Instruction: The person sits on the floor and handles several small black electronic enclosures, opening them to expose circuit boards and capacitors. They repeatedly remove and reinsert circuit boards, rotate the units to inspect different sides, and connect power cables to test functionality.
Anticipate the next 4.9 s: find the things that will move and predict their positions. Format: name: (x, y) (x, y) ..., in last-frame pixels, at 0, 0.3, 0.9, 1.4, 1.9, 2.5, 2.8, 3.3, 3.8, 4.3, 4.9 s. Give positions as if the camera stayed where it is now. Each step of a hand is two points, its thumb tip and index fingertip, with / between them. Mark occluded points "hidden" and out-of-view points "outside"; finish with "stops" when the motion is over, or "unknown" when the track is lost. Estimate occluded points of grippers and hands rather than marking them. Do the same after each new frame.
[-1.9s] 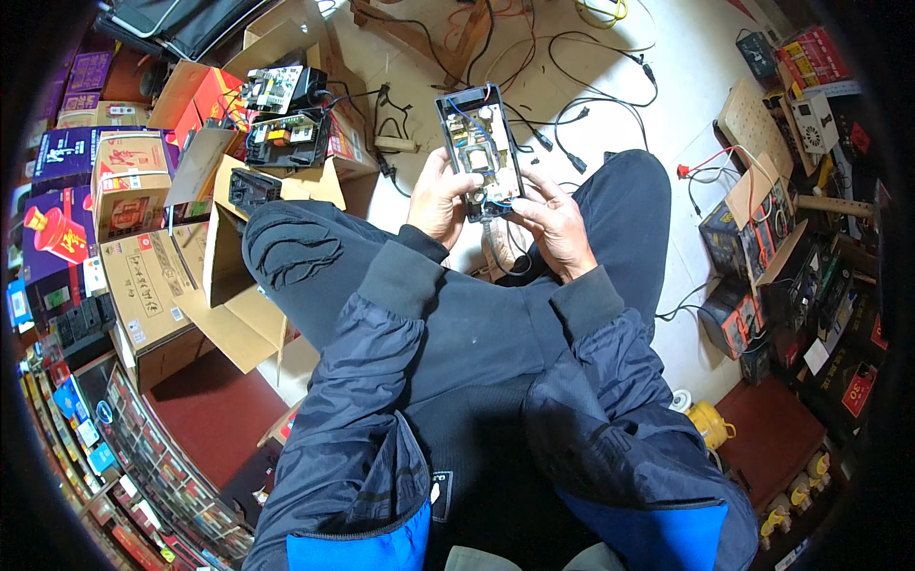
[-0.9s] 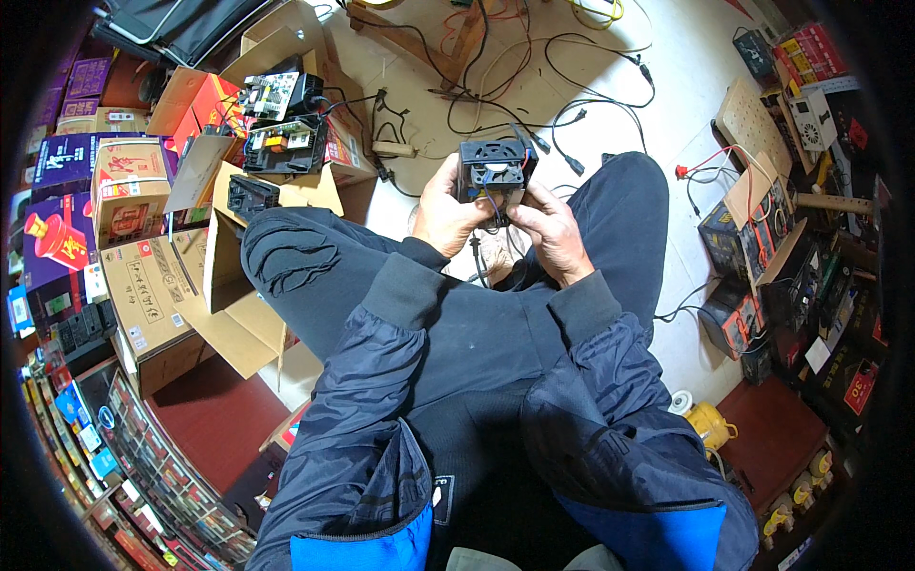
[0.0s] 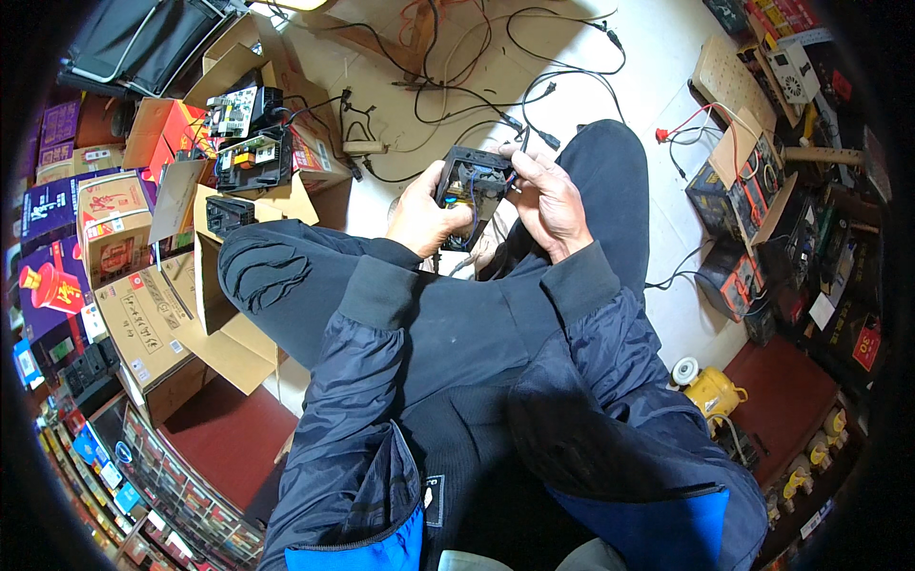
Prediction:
open black charger enclosure: (470, 197) (472, 198) (440, 171) (448, 163) (446, 161) (440, 153) (434, 151) (435, 153) (432, 158) (436, 156) (328, 144)
green-backed circuit board with blue wires: (465, 211) (466, 213) (441, 175) (449, 167) (449, 164) (444, 155) (436, 155) (436, 157) (433, 161) (438, 161) (332, 147)
left hand: (467, 211)/(464, 177) (469, 215)/(471, 178) (427, 161)/(433, 149) (419, 155)/(435, 147) (445, 162)/(454, 150) (445, 153)/(446, 141) (432, 159)/(439, 146) (390, 148)/(437, 130) (371, 148)/(433, 123) (398, 146)/(444, 131) (309, 138)/(338, 111)
right hand: (523, 156)/(504, 151) (523, 156)/(503, 152) (488, 178)/(466, 175) (491, 179)/(472, 181) (488, 186)/(470, 171) (493, 187)/(473, 181) (498, 190)/(478, 171) (495, 194)/(477, 174) (489, 203)/(476, 178) (497, 198)/(480, 177) (489, 203)/(477, 198)

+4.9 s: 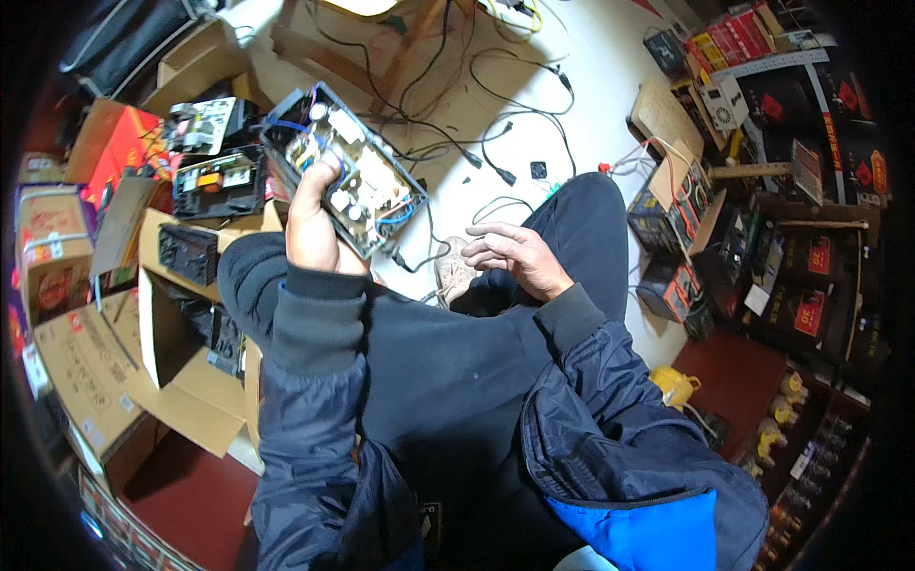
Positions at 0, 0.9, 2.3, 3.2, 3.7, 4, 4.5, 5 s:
open black charger enclosure: (343, 168) (355, 211) (308, 286) (300, 285) (325, 297) (312, 292) (315, 294) (325, 322)
green-backed circuit board with blue wires: (347, 171) (357, 213) (310, 286) (302, 285) (326, 299) (313, 293) (316, 296) (325, 322)
white circuit board with transformer: (200, 126) (200, 126) (200, 126) (200, 126) (200, 126) (204, 132) (160, 149) (125, 221)
left hand: (328, 158)/(351, 134) (326, 196)/(342, 180) (311, 302)/(341, 273) (297, 297)/(324, 270) (315, 312)/(336, 286) (295, 307)/(330, 279) (304, 307)/(327, 281) (315, 321)/(335, 297)
right hand: (490, 236)/(470, 232) (422, 301)/(411, 278) (333, 262)/(324, 253) (331, 263)/(325, 253) (282, 172)/(297, 172) (251, 110)/(264, 104) (200, 150)/(206, 148) (155, 219)/(158, 219)

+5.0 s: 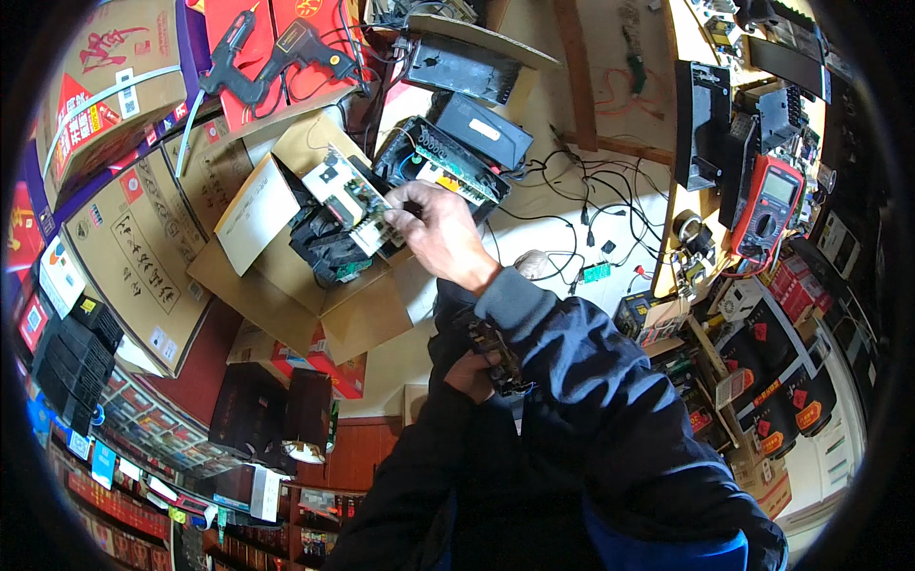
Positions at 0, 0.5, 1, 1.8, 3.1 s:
open black charger enclosure: (495, 357) (500, 385) (503, 346) stops
white circuit board with transformer: (352, 200) (322, 185) (329, 184) stops
scuffed black enclosure lid: (460, 69) (460, 69) (460, 69) (479, 66) (465, 76)
left hand: (493, 358)/(500, 337) (497, 355)/(504, 337) (494, 358)/(510, 334) (503, 364)/(518, 340) (500, 370)/(518, 345)
right hand: (395, 217)/(396, 214) (352, 187)/(352, 185) (483, 104)/(487, 90) (524, 101)/(529, 110) (540, 149)/(536, 150)

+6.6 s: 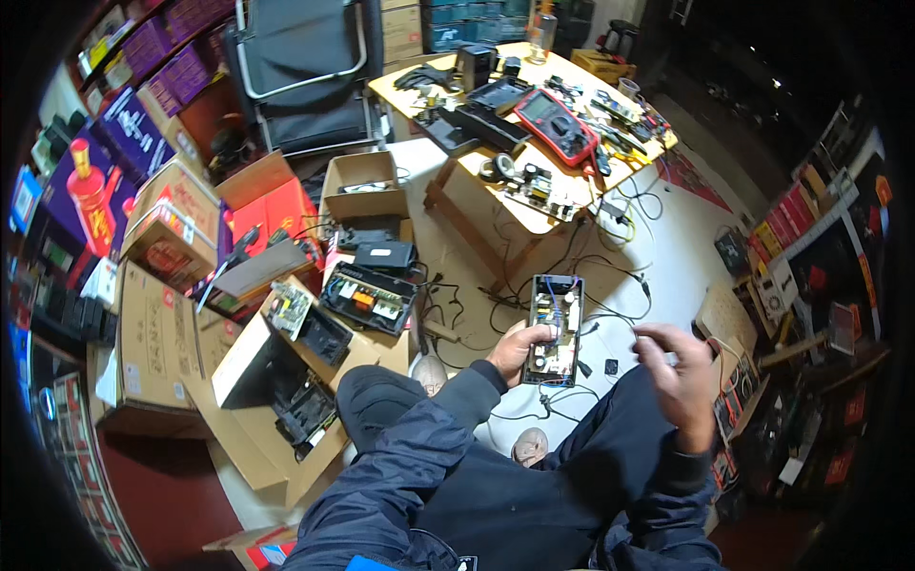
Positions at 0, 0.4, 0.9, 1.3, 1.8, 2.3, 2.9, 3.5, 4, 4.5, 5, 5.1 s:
open black charger enclosure: (553, 330) (545, 337) (548, 338) (546, 340) (537, 339) (534, 339) (535, 340) (536, 339) (542, 341) (542, 343) (549, 355) (554, 361)
green-backed circuit board with blue wires: (553, 333) (547, 340) (552, 340) (555, 340) (550, 337) (557, 339) (569, 341) (570, 341) (558, 341) (544, 340) (549, 356) (554, 362)
left hand: (550, 331)/(567, 326) (545, 338)/(549, 328) (526, 320)/(553, 324) (534, 324)/(551, 324) (524, 322)/(544, 319) (520, 317)/(548, 320) (521, 318)/(544, 323) (521, 315)/(546, 323) (525, 320)/(551, 322) (537, 338)/(552, 329) (543, 355)/(552, 338) (547, 359)/(557, 340)
right hand: (646, 346)/(643, 327) (565, 361)/(570, 344) (550, 370)/(562, 352) (547, 370)/(559, 355) (551, 367)/(559, 368) (577, 356)/(572, 357) (608, 351)/(584, 339) (606, 351)/(588, 349) (569, 362)/(569, 363) (546, 376)/(551, 367) (580, 365)/(589, 338) (576, 368)/(586, 339)

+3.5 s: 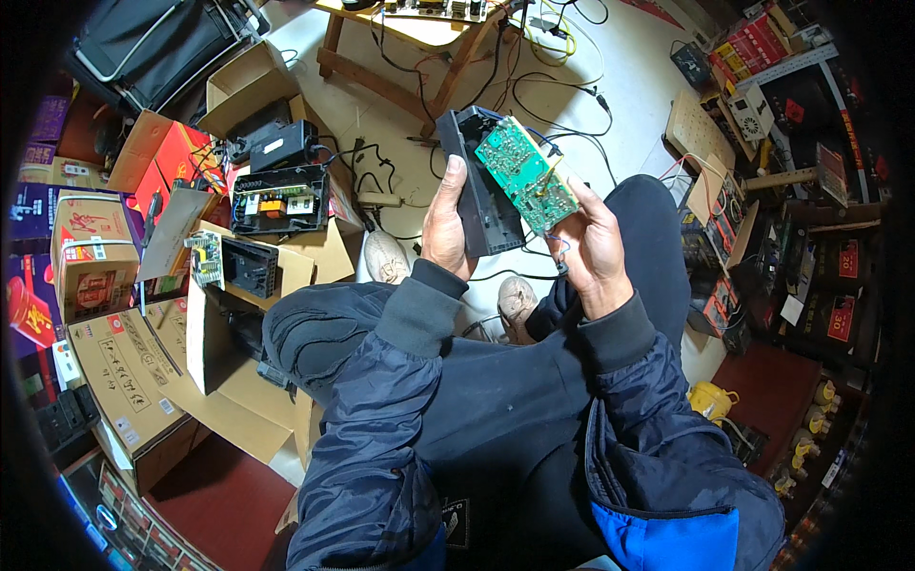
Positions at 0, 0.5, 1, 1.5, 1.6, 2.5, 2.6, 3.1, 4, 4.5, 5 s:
open black charger enclosure: (480, 183) (490, 183) (489, 186) (504, 198) (512, 205) (519, 212) (519, 212) (517, 212) (512, 209) (527, 210) (534, 211)
green-backed circuit board with blue wires: (526, 176) (510, 180) (491, 182) (504, 200) (512, 207) (521, 214) (519, 216) (515, 218) (514, 213) (528, 226) (530, 230)
left hand: (450, 158)/(489, 159) (458, 163)/(496, 156) (481, 181)/(498, 165) (496, 202)/(502, 176) (502, 205)/(510, 177) (480, 171)/(529, 179) (479, 171)/(526, 178) (492, 177)/(524, 180) (525, 220)/(520, 188) (539, 240)/(532, 197) (541, 254)/(537, 201)
right hand: (578, 181)/(553, 181) (532, 205)/(533, 206) (506, 230)/(510, 216) (548, 206)/(551, 168) (543, 210)/(547, 170) (551, 214)/(551, 176) (550, 215)/(549, 178) (542, 216)/(543, 181) (549, 207)/(557, 163) (568, 194)/(574, 164) (567, 215)/(564, 164)

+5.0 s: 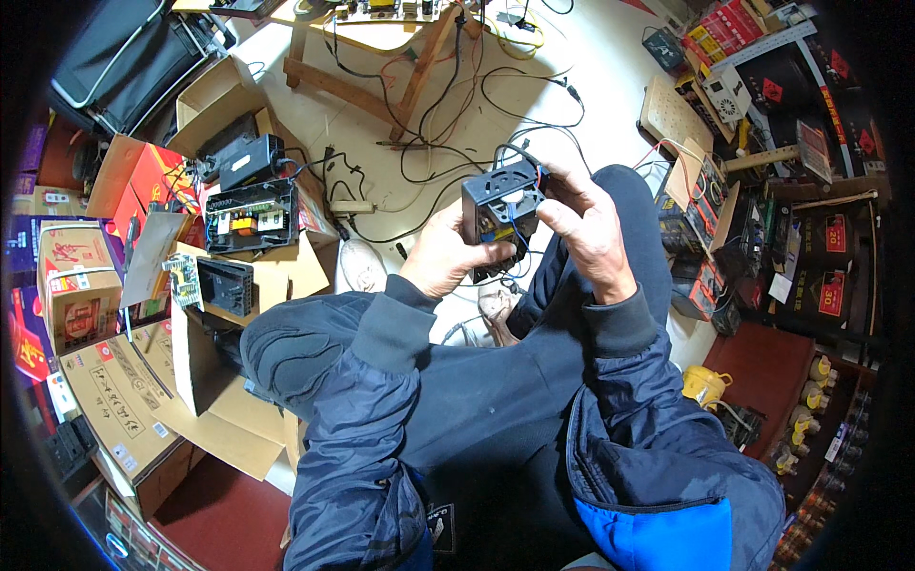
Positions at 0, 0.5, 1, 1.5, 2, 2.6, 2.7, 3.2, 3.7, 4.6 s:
open black charger enclosure: (502, 211) (513, 217) (503, 235) (448, 195) (425, 183) (436, 185) (440, 187) stops
green-backed circuit board with blue wires: (499, 231) (501, 239) (503, 240) (450, 199) (428, 187) (439, 188) (443, 190) stops
left hand: (512, 255)/(505, 200) (508, 264)/(508, 212) (506, 234)/(508, 200) (405, 176)/(442, 158) (389, 170)/(419, 144) (429, 187)/(442, 162) (433, 190)/(446, 163) (448, 194)/(453, 166) (446, 192)/(453, 167) (442, 189)/(450, 170)
right hand: (534, 214)/(530, 161) (531, 243)/(528, 166) (542, 181)/(520, 171) (519, 200)/(495, 192) (506, 243)/(489, 193) (495, 231)/(492, 194) (496, 230)/(491, 197) (497, 228)/(487, 213) (498, 225)/(486, 214) (504, 214)/(488, 212)

